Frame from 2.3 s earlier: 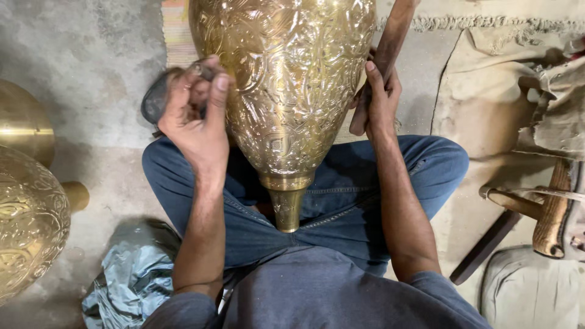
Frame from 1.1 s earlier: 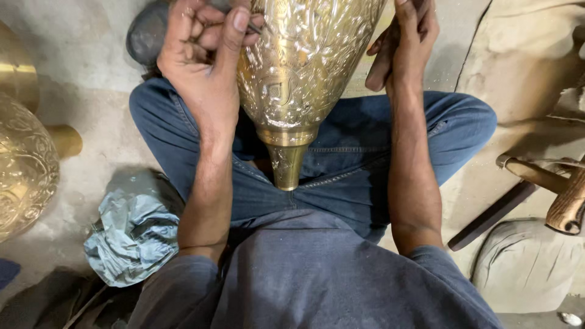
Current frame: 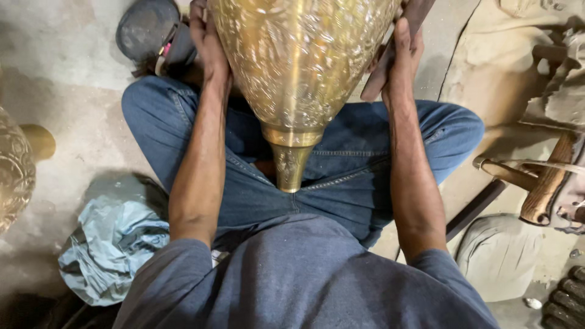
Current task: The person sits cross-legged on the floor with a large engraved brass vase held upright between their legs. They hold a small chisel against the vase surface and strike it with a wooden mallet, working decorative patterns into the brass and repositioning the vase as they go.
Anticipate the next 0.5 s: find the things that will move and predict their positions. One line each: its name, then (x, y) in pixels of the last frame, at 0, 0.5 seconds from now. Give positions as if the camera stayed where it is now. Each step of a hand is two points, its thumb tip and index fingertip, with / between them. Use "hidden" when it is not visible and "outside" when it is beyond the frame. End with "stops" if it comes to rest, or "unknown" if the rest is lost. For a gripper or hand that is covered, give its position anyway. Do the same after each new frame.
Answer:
large engraved brass vase: (297, 55) (302, 31)
wooden stick mallet: (402, 37) (406, 13)

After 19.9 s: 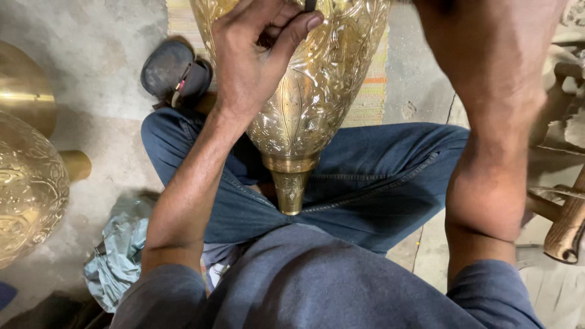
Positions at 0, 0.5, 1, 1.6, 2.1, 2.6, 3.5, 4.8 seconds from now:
wooden stick mallet: hidden (396, 1) outside outside outside outside (428, 0) hidden
left hand: (314, 24)/(303, 8) (315, 23)/(303, 13) (315, 25)/(305, 12) (310, 24)/(304, 4) (309, 16)/outside (311, 15)/outside (308, 17)/(297, 11) (308, 19)/(303, 3)
right hand: (426, 6)/outside (421, 4)/outside (441, 2)/(448, 9) outside outside outside outside outside

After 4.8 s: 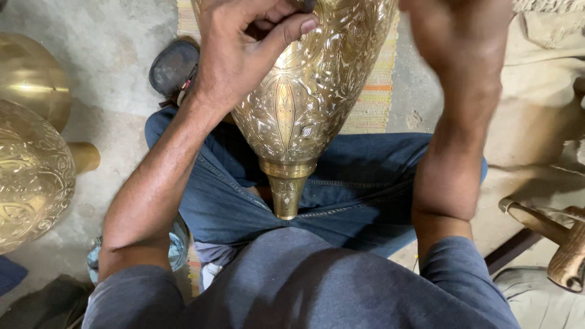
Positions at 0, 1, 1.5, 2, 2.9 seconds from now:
right hand: outside/(422, 1) outside outside/(434, 7) unknown

